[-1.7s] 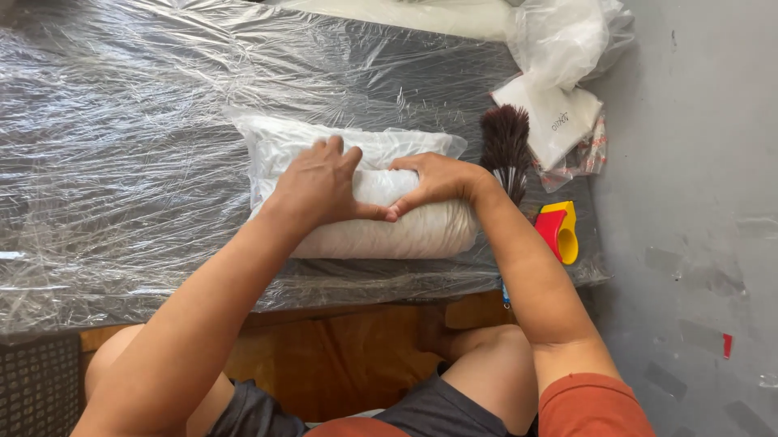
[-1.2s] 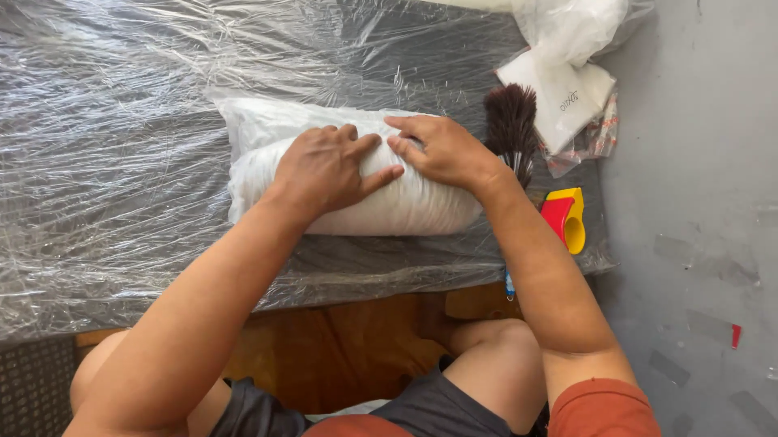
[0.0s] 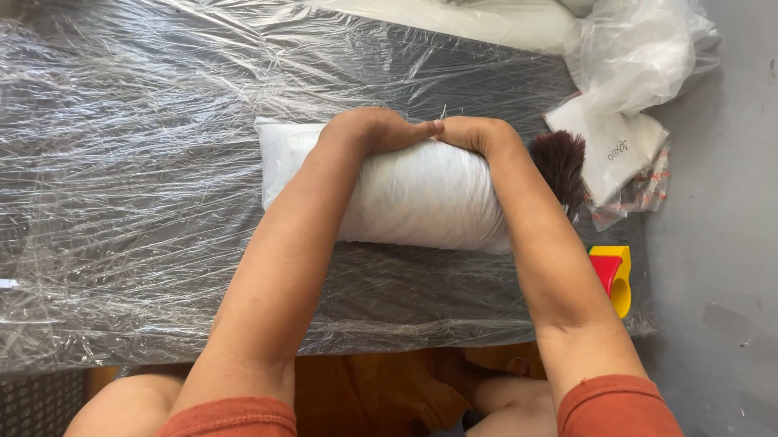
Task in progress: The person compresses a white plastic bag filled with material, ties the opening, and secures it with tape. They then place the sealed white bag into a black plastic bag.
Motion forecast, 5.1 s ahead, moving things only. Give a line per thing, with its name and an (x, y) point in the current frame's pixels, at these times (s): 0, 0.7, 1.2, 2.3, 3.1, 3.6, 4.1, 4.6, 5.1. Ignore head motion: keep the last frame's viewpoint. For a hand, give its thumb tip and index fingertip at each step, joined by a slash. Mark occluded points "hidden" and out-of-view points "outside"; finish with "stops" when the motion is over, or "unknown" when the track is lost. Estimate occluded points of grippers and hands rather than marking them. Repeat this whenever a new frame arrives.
white stuffed plastic bag: (389, 188) (384, 211) (390, 274) (409, 263) (399, 268) (387, 264) (390, 262) stops
left hand: (449, 121)/(393, 136) (435, 186)/(397, 175) (423, 297)/(400, 241) (416, 325)/(419, 262) (422, 321)/(435, 279) (424, 311)/(439, 272) (424, 313)/(439, 269) (423, 312)/(446, 274) (427, 311)/(448, 277)
right hand: (414, 145)/(418, 148) (431, 165)/(424, 177) (412, 334)/(430, 245) (413, 309)/(440, 275) (408, 312)/(438, 275) (412, 308)/(439, 276) (418, 308)/(442, 278) (566, 314)/(595, 289) (607, 285)/(619, 285)

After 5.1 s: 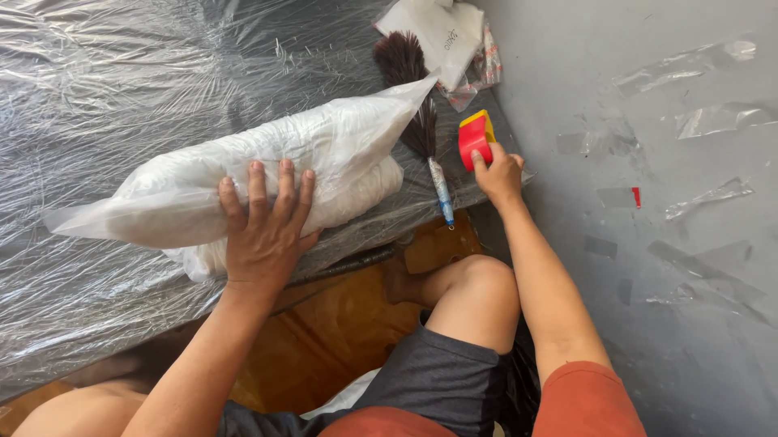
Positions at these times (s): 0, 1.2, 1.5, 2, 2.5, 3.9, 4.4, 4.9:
white stuffed plastic bag: (255, 177) (264, 192) (267, 190) (266, 190) (264, 181) (291, 215) stops
red and yellow tape dispenser: (477, 138) (314, 150) (302, 164) (303, 163) (310, 191) (356, 307) (356, 298) (351, 317)
left hand: (316, 218)/(309, 171) (298, 220)/(301, 178) (297, 223)/(297, 178) (305, 225)/(285, 178) (313, 222)/(279, 170) (309, 250)/(309, 233) (316, 249)/(308, 231) (337, 263)/(312, 234)
right hand: (475, 154)/(485, 151) (348, 135)/(340, 146) (326, 162)/(320, 161) (325, 157)/(318, 160) (333, 211)/(326, 208) (368, 326)/(360, 327) (362, 301)/(351, 306) (350, 305)/(346, 318)

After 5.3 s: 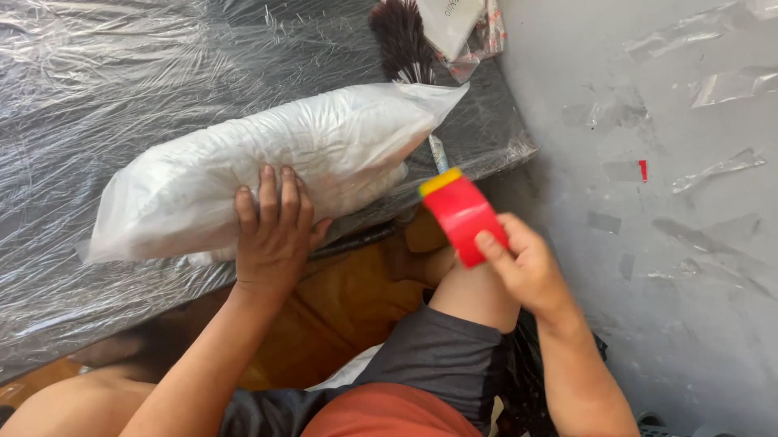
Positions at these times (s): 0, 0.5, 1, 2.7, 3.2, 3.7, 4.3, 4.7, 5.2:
white stuffed plastic bag: (270, 172) (272, 161) (268, 156) hidden (322, 155) (356, 141) (271, 164) (222, 206) (222, 206)
red and yellow tape dispenser: (462, 216) (484, 131) (491, 140) stops
black plastic bag: hidden hidden hidden (533, 317) (533, 318) (531, 324) (593, 269) outside (118, 51)
left hand: (332, 214)/(297, 181) (323, 206)/(289, 163) (318, 201)/(282, 153) unknown
right hand: (469, 231)/(464, 230) (471, 148)/(490, 139) (296, 169)/(272, 113) (562, 304)/(573, 300) (571, 310)/(574, 313) (557, 306)/(573, 290) (634, 268)/(639, 260) (344, 150)/(350, 155) (282, 114)/(274, 122)

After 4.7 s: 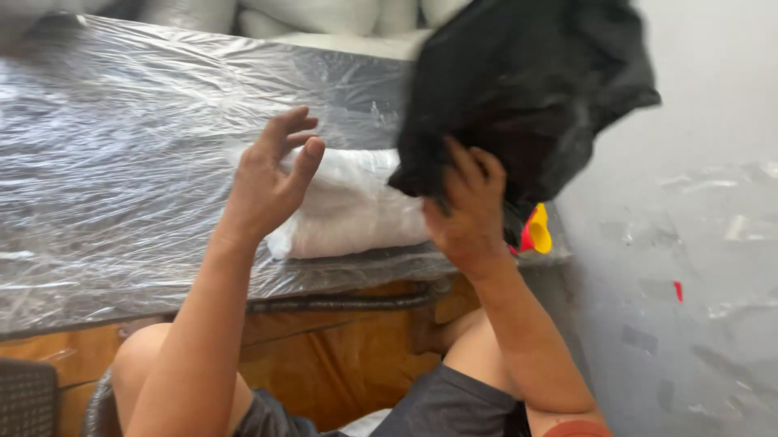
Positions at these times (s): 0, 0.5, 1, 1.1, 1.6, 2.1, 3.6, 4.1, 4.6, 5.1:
white stuffed plastic bag: (355, 204) (355, 204) (355, 204) (355, 204) (355, 204) (355, 204) (330, 300) (350, 264) (355, 202) (361, 212)
black plastic bag: (525, 97) (297, 101) (321, 107) (326, 107) (345, 134) (266, 96) (284, 150) (268, 120) (353, 75) (390, 80)
left hand: (316, 147)/(310, 112) (252, 109)/(267, 118) (320, 146)/(304, 134) (313, 148)/(296, 139) (302, 135)/(296, 105) (156, 68)/(147, 52) (247, 150)/(234, 144) (271, 181)/(265, 156) (334, 185)/(313, 176) (336, 183)/(289, 103)
right hand: (425, 191)/(428, 195) (379, 163)/(373, 167) (389, 144)/(389, 133) (421, 135)/(421, 123) (403, 157)/(392, 151) (353, 223)/(365, 136) (396, 279)/(344, 253) (382, 216)/(368, 209) (397, 188)/(417, 152) (407, 213)/(429, 146)

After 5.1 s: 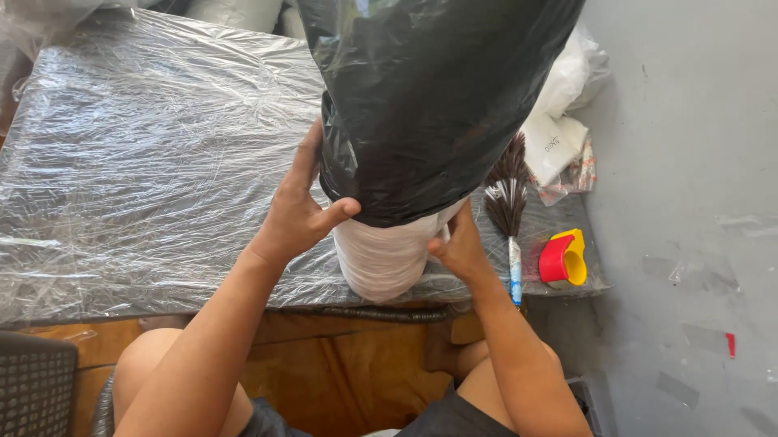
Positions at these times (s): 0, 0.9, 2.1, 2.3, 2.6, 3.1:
white stuffed plastic bag: (389, 243) (402, 287) (403, 218) (405, 219) (397, 236) (409, 238)
black plastic bag: (432, 97) (443, 146) (377, 140) (376, 137) (386, 155) (390, 153)
left hand: (364, 207)/(323, 118) (380, 270)/(350, 186) (352, 190)/(315, 182) (362, 207)/(311, 189) (372, 229)/(323, 193) (380, 231)/(374, 210)
right hand: (437, 240)/(466, 168) (437, 272)/(443, 218) (463, 210)/(446, 199) (466, 232)/(447, 204) (449, 267)/(436, 240) (441, 223)/(439, 214)

